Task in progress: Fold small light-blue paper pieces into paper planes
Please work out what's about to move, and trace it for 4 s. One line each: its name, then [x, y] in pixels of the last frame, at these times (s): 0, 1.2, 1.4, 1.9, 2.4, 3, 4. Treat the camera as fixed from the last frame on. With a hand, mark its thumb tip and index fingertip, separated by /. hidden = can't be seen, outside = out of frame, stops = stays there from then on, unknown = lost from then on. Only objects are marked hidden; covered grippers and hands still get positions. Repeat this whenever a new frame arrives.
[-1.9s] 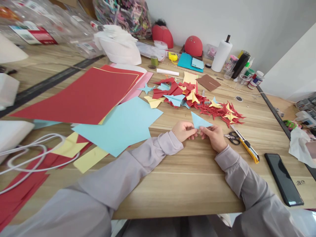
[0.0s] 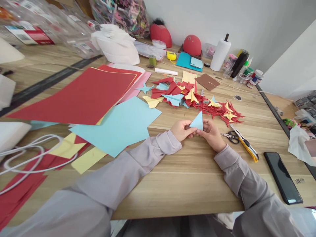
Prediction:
left hand: [199, 129]/[195, 130] [198, 123]/[191, 128] [198, 123]/[191, 128] [194, 118]/[192, 125] [193, 117]/[191, 123] [199, 130]/[197, 119] [199, 136]/[198, 123]
right hand: [197, 131]/[200, 123] [200, 131]/[201, 138] [199, 131]/[202, 137] [198, 131]/[200, 137] [202, 127]/[202, 134] [195, 137]/[200, 145] [197, 128]/[201, 138]

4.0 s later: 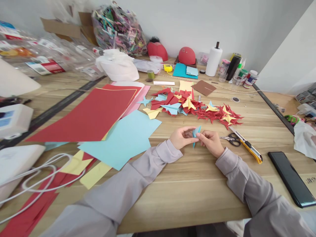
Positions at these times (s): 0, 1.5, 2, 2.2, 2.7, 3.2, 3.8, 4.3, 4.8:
left hand: [199, 142]/[197, 129] [195, 138]/[199, 129] [194, 135]/[198, 133] [195, 136]/[194, 122] [196, 134]/[198, 133] [195, 133]/[197, 133] [195, 132]/[196, 133] [196, 133]/[194, 130] [198, 136]/[194, 132]
right hand: [196, 134]/[201, 143] [201, 135]/[200, 132] [196, 138]/[196, 131] [196, 136]/[196, 131] [197, 136]/[196, 133] [197, 136]/[196, 136] [196, 135]/[196, 136] [200, 131]/[201, 132] [200, 131]/[200, 132]

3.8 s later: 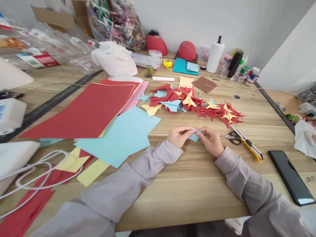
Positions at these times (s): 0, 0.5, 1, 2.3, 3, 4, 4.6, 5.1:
small folded light-blue paper: [195, 136] [198, 131] [199, 136] [196, 128] [193, 136] [191, 137] [200, 137] [199, 137]
left hand: [196, 130]/[197, 131] [197, 131]/[194, 128] [198, 134]/[195, 130] [191, 126]/[190, 119] [199, 134]/[197, 132] [194, 127]/[193, 132] [199, 135]/[197, 135] [198, 135]/[196, 137]
right hand: [196, 133]/[196, 134] [201, 129]/[202, 130] [201, 129]/[201, 130] [200, 130]/[201, 121] [196, 135]/[196, 134] [197, 134]/[197, 134] [199, 131]/[201, 132] [198, 132]/[200, 133]

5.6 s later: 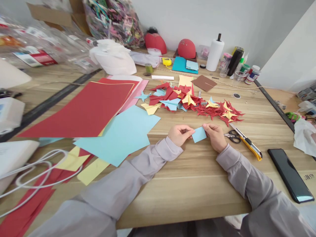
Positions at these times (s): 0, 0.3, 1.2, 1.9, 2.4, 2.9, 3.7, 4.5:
small folded light-blue paper: [199, 134] [198, 133] [196, 130] [197, 129] [197, 128] [198, 126] [195, 123] [196, 123]
left hand: [197, 132]/[195, 133] [197, 130]/[194, 131] [199, 135]/[195, 124] [198, 135]/[200, 127] [198, 135]/[199, 126] [198, 131]/[197, 128] [196, 133]/[193, 123] [196, 132]/[194, 124]
right hand: [203, 124]/[202, 132] [201, 127]/[201, 129] [200, 127]/[199, 130] [201, 126]/[201, 129] [202, 125]/[202, 129] [203, 124]/[203, 127] [205, 124]/[202, 127] [200, 129]/[203, 121]

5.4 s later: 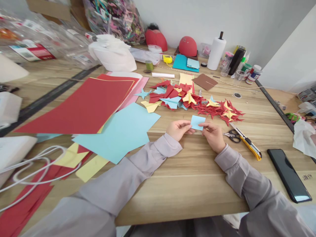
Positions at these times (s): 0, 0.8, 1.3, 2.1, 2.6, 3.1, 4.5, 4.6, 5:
left hand: [195, 126]/[192, 124] [196, 126]/[192, 125] [197, 129]/[194, 126] [198, 132]/[195, 127] [199, 134]/[194, 129] [199, 134]/[195, 128] [199, 135]/[196, 130] stops
right hand: [200, 129]/[198, 127] [197, 130]/[198, 129] [198, 130]/[199, 127] [200, 126]/[205, 126] [200, 126]/[206, 126] [200, 126]/[203, 125] stops

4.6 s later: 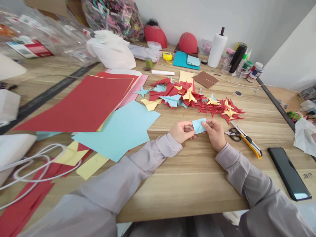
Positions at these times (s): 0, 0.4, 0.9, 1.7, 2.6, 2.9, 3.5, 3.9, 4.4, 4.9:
small folded light-blue paper: [199, 126] [198, 125] [199, 125] [198, 124] [198, 125] [199, 124] [200, 124] [198, 123] [202, 120] [200, 113]
left hand: [200, 134]/[198, 128] [201, 133]/[198, 129] [199, 133]/[198, 127] [203, 130]/[201, 132] [200, 130]/[199, 133] [200, 131]/[200, 133] [198, 135]/[202, 131] [203, 129]/[201, 131] [208, 125]/[202, 129] [204, 118]/[197, 115]
right hand: [202, 123]/[203, 124] [201, 123]/[202, 124] [202, 122]/[203, 124] [201, 123]/[202, 124] [201, 123]/[202, 125] [202, 122]/[203, 123] [203, 121]/[204, 122] [202, 122]/[203, 123] [202, 122]/[203, 124] [201, 113]/[203, 120]

